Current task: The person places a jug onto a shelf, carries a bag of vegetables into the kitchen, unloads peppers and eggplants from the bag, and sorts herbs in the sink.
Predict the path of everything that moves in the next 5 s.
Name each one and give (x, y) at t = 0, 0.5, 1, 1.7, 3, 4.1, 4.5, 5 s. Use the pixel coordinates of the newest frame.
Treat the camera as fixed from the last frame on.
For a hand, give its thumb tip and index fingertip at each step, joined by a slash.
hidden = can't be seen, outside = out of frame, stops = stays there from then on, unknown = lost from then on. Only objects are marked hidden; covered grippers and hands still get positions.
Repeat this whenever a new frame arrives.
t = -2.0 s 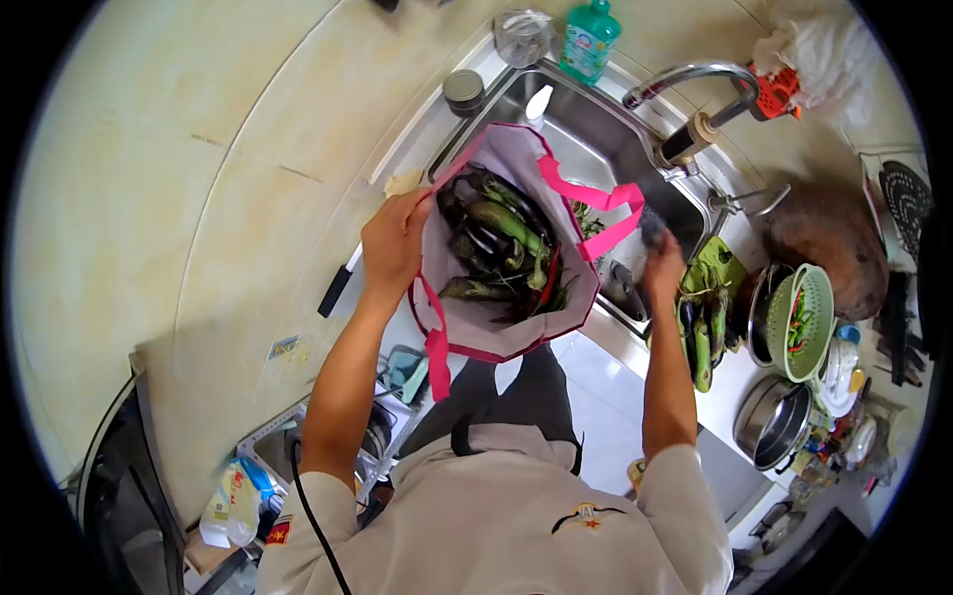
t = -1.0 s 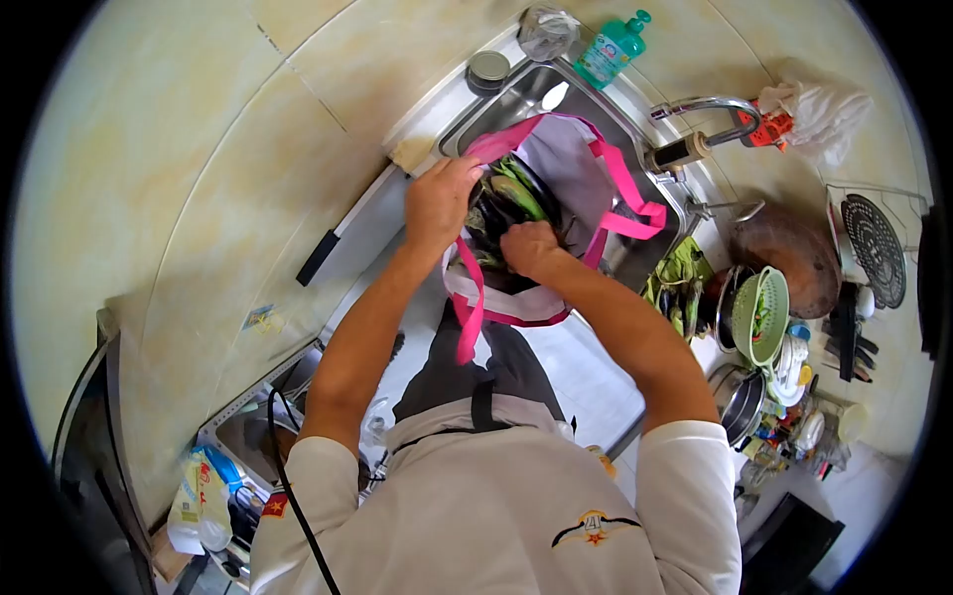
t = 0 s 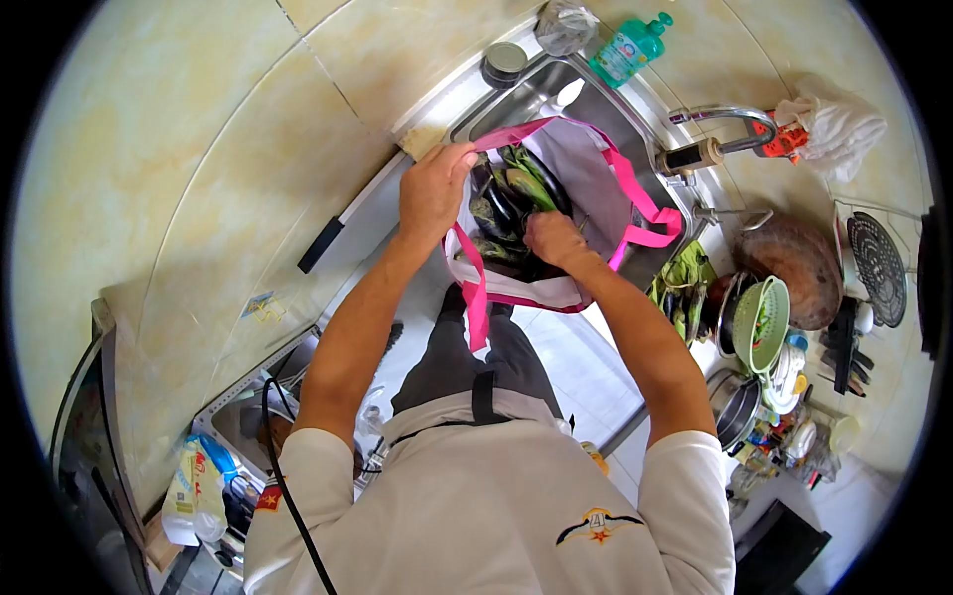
pink tote bag: (539, 216) (533, 215) (543, 215) (543, 201) (549, 212) (549, 210) (550, 202) (554, 204)
left hand: (473, 156)/(471, 148) (475, 159)/(471, 150) (470, 160)/(468, 150) (565, 259)/(568, 227) (545, 249)/(542, 232) (541, 250)/(533, 236) (536, 245)/(528, 240) (522, 280)/(531, 276)
right hand: (530, 235)/(532, 234) (519, 227)/(516, 225) (706, 235)/(715, 209) (588, 317)/(579, 312) (570, 270)/(575, 249) (555, 249)/(557, 241) (574, 243)/(573, 237) (595, 227)/(591, 223)

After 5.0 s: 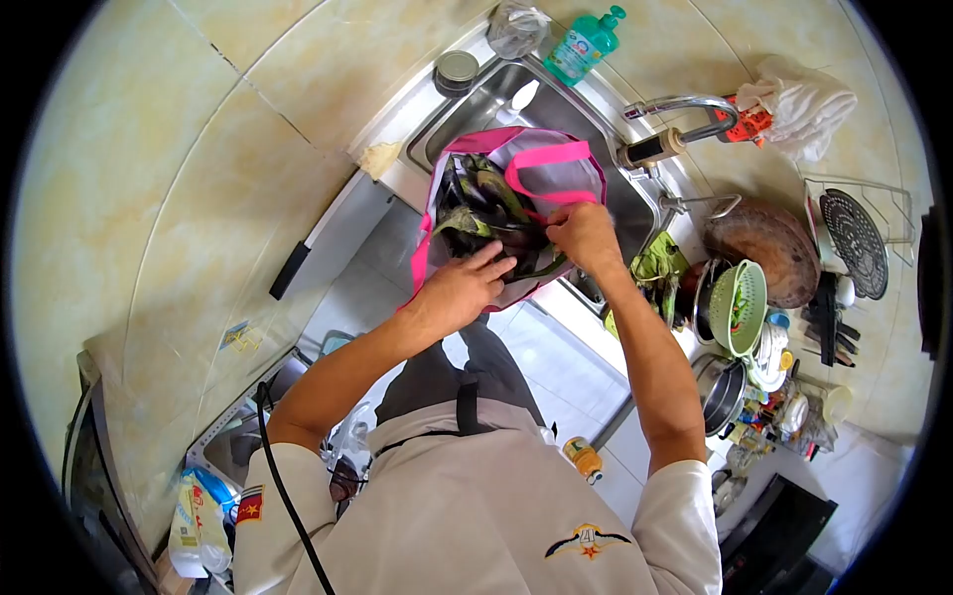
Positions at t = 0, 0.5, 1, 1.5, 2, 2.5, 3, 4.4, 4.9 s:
bunch of long red and green chili peppers: (551, 241) (545, 235) (582, 228) (773, 309) (747, 310) stops
left hand: (484, 292)/(494, 288) (485, 254)/(484, 242) (485, 249)/(485, 241) (482, 244)/(482, 237) (489, 243)/(485, 234) (483, 249)/(478, 240) (482, 262)/(479, 256) (465, 306)/(464, 294) (471, 299)/(465, 290)
right hand: (554, 232)/(551, 228) (554, 223)/(552, 217) (603, 228)/(601, 217) (793, 313)/(791, 310) (765, 314)/(767, 305) (552, 259)/(545, 256) (487, 230)/(481, 199) (498, 269)/(501, 263) (511, 268)/(488, 246)

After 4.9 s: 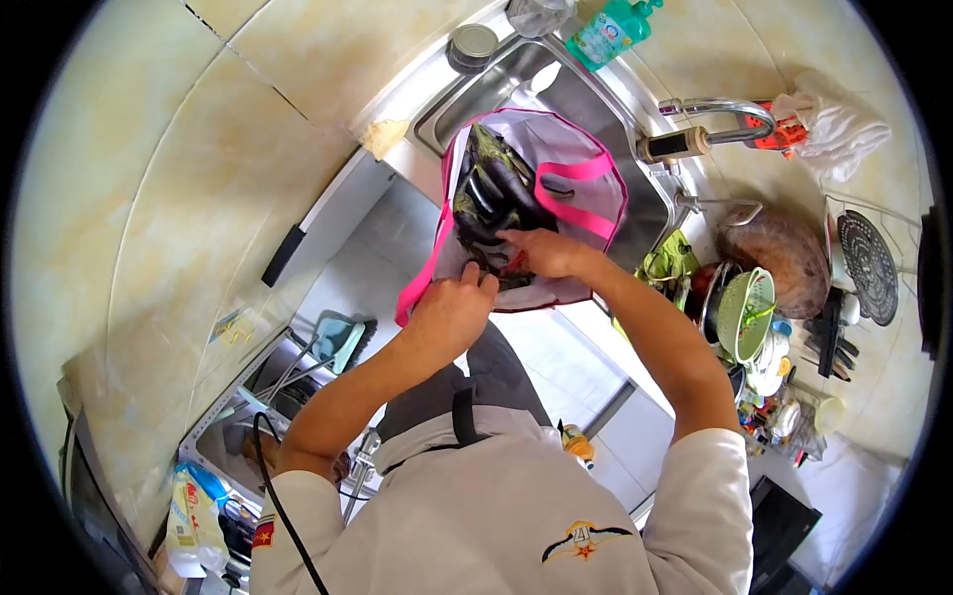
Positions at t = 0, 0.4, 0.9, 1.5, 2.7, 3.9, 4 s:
pink tote bag: (529, 208) (535, 206) (533, 203) (542, 210) (513, 208) (489, 237) (488, 237)
red chili pepper: (517, 260) (664, 242) (772, 299) hidden hidden hidden hidden
left hand: (484, 301)/(478, 290) (497, 298)/(492, 287) (492, 289)/(488, 277) (524, 184)/(512, 166) (428, 342)/(429, 335) (433, 358)/(435, 344) (434, 361)/(436, 346)
right hand: (525, 264)/(500, 238) (660, 241)/(645, 225) (778, 293)/(786, 279) (555, 340)/(548, 332) (493, 280)/(490, 281) (454, 276)/(452, 268) (459, 272)/(460, 271)

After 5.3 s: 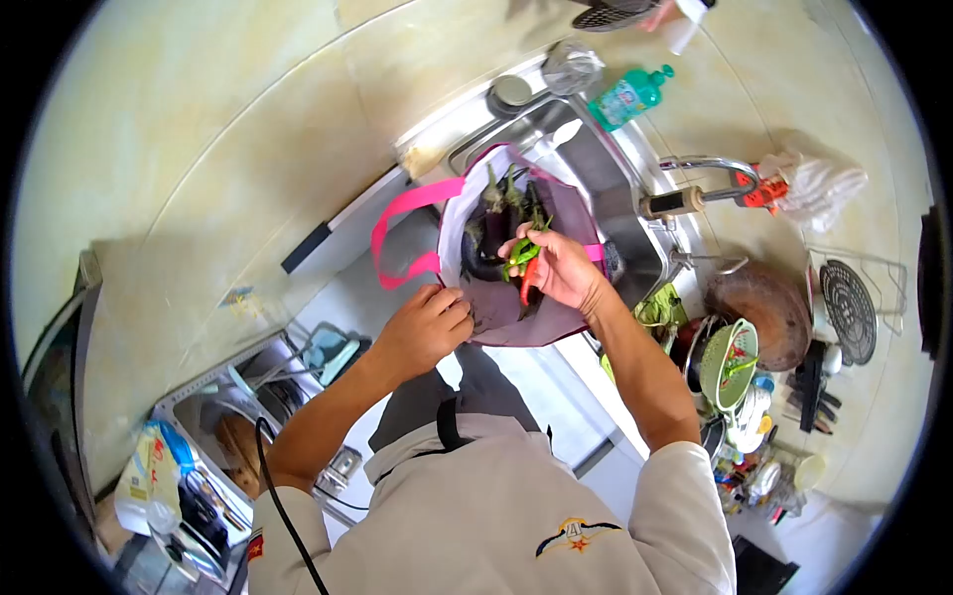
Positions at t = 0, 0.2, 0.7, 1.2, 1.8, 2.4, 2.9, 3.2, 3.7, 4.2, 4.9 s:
pink tote bag: (517, 248) (531, 252) (583, 254) (565, 260) (567, 264) (561, 258) (561, 252) (533, 244) (542, 245) (514, 254) (520, 262)
handful of red and green chili peppers: (526, 263) (559, 270) (756, 364) (740, 360) stops
left hand: (458, 338)/(465, 321) (471, 338)/(478, 324) (508, 326)/(523, 318) (484, 339)/(497, 328) (490, 342)/(499, 332) (483, 343)/(497, 330) (482, 342)/(495, 329) (453, 320)/(463, 304) (458, 344)/(467, 330) (453, 359)/(458, 344) (457, 351)/(465, 331)
right hand: (532, 232)/(522, 234) (583, 243)/(570, 241) (769, 367)/(766, 362) (760, 378)/(752, 361) (735, 376)/(737, 365) (755, 356)/(754, 354) (592, 283)/(573, 268) (569, 334)/(566, 329) (484, 291)/(482, 289) (473, 329)/(483, 324) (474, 275)/(473, 275)

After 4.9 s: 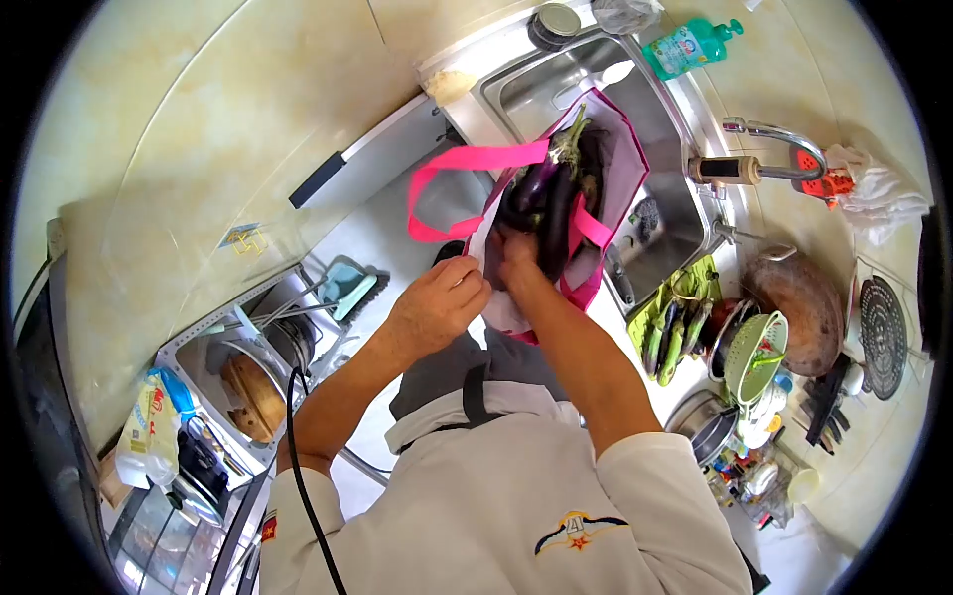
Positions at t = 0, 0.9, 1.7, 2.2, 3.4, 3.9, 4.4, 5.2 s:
pink tote bag: (557, 211) (577, 217) (577, 218) (573, 224) (573, 212) (578, 216) (568, 214) (595, 231)
left hand: (472, 310)/(484, 287) (468, 298)/(482, 280) (469, 307)/(485, 288) (452, 299)/(465, 283) (465, 304)/(479, 285) (467, 310)/(484, 291) (459, 306)/(474, 290) (456, 298)/(475, 286)
right hand: (501, 218)/(500, 218) (500, 246)/(500, 237) (486, 240)/(484, 243) (694, 231)/(690, 226) (492, 243)/(494, 245) (501, 258)/(501, 255) (500, 254)/(501, 253) (676, 229)/(681, 231)

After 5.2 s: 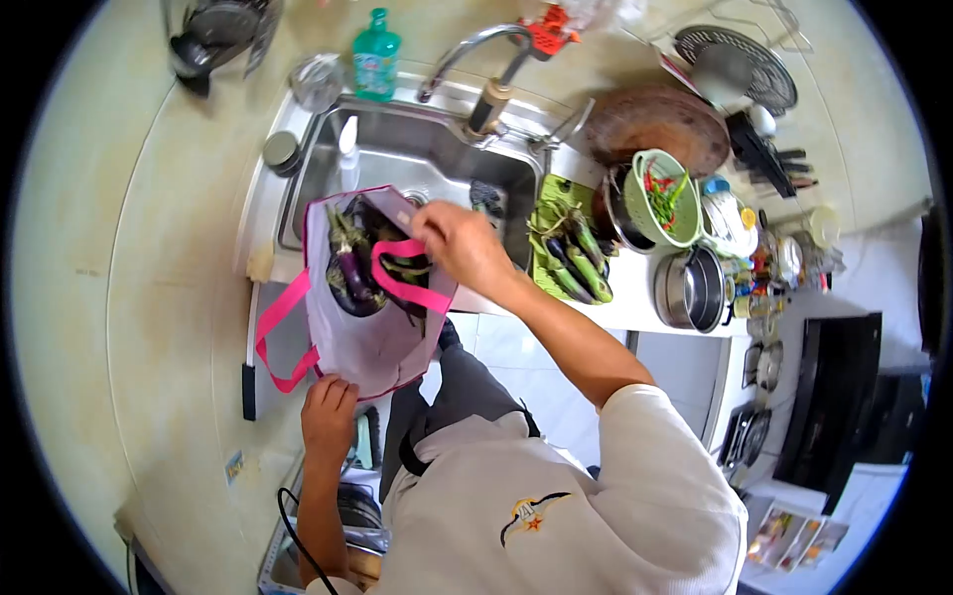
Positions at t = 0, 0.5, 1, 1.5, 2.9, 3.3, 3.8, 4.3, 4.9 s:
pink tote bag: (377, 290) (378, 288) (381, 279) (376, 277) (377, 275) (379, 273) (382, 271) (382, 268) (375, 272)
pair of green eggplants: (587, 241) (588, 245) (582, 246) (619, 241) hidden hidden hidden hidden hidden
pair of green and purple eggplants: (576, 275) (576, 275) (576, 275) (576, 275) (576, 275) (576, 275) (574, 268) (552, 245) (369, 291)
left hand: (352, 405)/(354, 388) (365, 402)/(366, 385) (369, 395)/(371, 386) (363, 396)/(365, 384) (367, 400)/(369, 387) (369, 395)/(372, 382) (369, 395)/(373, 381) (371, 396)/(373, 383) (373, 399)/(372, 389)
right hand: (420, 231)/(425, 228) (599, 243)/(608, 227) (592, 278)/(608, 243) (639, 267)/(645, 234) (567, 261)/(564, 243) (565, 253)/(569, 251) (562, 282)/(576, 248) (561, 274)/(568, 230) (355, 286)/(371, 235)

